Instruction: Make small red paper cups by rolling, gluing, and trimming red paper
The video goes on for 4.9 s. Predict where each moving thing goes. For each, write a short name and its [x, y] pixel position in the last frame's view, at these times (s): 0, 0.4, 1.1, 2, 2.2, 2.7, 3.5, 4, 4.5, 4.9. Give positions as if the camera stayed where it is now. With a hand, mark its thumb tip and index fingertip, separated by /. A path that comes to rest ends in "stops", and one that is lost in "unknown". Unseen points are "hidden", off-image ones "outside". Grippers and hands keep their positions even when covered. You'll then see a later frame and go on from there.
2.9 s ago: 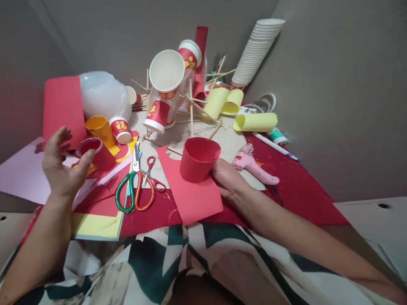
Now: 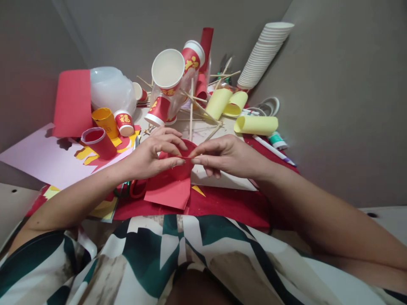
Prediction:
red paper tube cup: [181, 161] [183, 163] [200, 147] [195, 171] [188, 168] [189, 169] [192, 170] [190, 179] [192, 173] [192, 173]
red paper sheet with cutout: [169, 188] [176, 191] [190, 177] [181, 187] stops
large green and orange scissors: [130, 186] [130, 186] [130, 186] [130, 186] [130, 186] [130, 186] [129, 177] [110, 178] hidden [298, 146]
left hand: [183, 163]/[182, 165] [182, 161]/[181, 161] [158, 132]/[155, 128] [176, 157]/[175, 148] [159, 151]/[159, 135] [133, 142]/[134, 134] [142, 157]/[134, 151] [124, 141]/[123, 145] [160, 114]/[156, 103] [179, 149]/[173, 152]
right hand: [191, 164]/[187, 164] [191, 161]/[187, 164] [214, 146]/[214, 146] [210, 169]/[207, 131] [186, 179]/[181, 145] [179, 180]/[174, 155] [183, 182]/[175, 149] [183, 189]/[174, 180] [160, 180]/[163, 165] [239, 159]/[248, 164]

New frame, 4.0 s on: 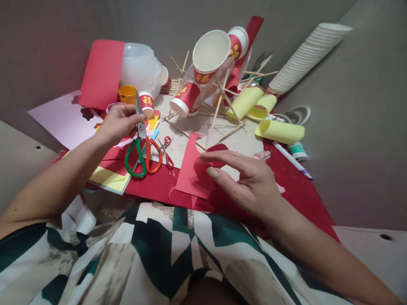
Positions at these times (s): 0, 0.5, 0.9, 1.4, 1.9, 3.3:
red paper tube cup: [211, 164] [213, 159] [213, 159] [212, 164] [219, 162] hidden
red paper sheet with cutout: [193, 174] [193, 174] [193, 174] [194, 175] [203, 151] hidden
large green and orange scissors: [142, 142] hidden [354, 138] [328, 130] [352, 126] [303, 159]
left hand: [149, 116]/[147, 120] [225, 75]/[213, 68] [206, 133]/[197, 136] [196, 151]/[189, 151] [203, 132]/[194, 133] unknown
right hand: [206, 169]/[198, 159] [187, 156]/[190, 143] [270, 150]/[276, 159] [260, 149]/[269, 160] [272, 145]/[273, 159] [276, 173]/[260, 171]

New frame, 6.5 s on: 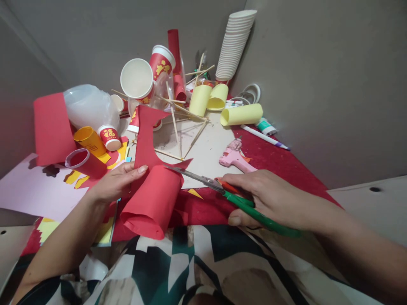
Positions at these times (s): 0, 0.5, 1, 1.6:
red paper tube cup: hidden [154, 201] [163, 156] [147, 149]
red paper sheet with cutout: hidden [156, 142] [174, 109] [154, 108]
large green and orange scissors: [223, 189] [223, 190] [228, 174] [207, 175]
right hand: [218, 218]/[230, 201] [217, 216]/[242, 204] [221, 190]/[232, 198] [192, 192]/[211, 197]

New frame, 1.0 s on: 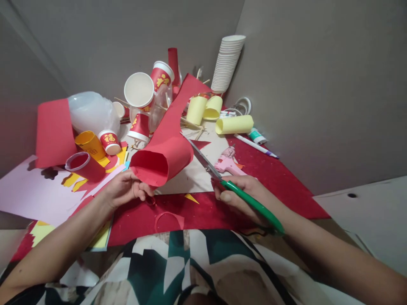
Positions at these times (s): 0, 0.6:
red paper tube cup: [162, 161] [147, 153]
red paper sheet with cutout: [173, 119] [155, 118]
large green and orange scissors: [221, 179] [202, 179]
left hand: [143, 177]/[145, 185] [148, 171]/[137, 178]
right hand: [214, 193]/[225, 202] [188, 195]/[206, 200]

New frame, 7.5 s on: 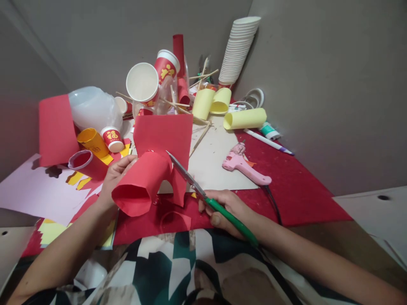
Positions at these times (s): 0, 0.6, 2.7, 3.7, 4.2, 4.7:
red paper tube cup: hidden [139, 186] [141, 175] [150, 175] [154, 176] hidden
red paper sheet with cutout: hidden [173, 145] [184, 148] [194, 151] [202, 153] hidden
right hand: [204, 221]/[207, 216] [207, 221]/[210, 214] [197, 217]/[213, 214] [204, 217]/[203, 209] [207, 216]/[210, 214] [208, 223]/[203, 208]

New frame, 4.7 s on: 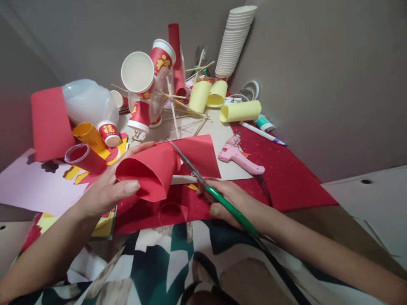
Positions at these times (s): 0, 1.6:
large green and orange scissors: [204, 184] [217, 165]
right hand: [203, 208]/[199, 197] [208, 176]/[224, 188]

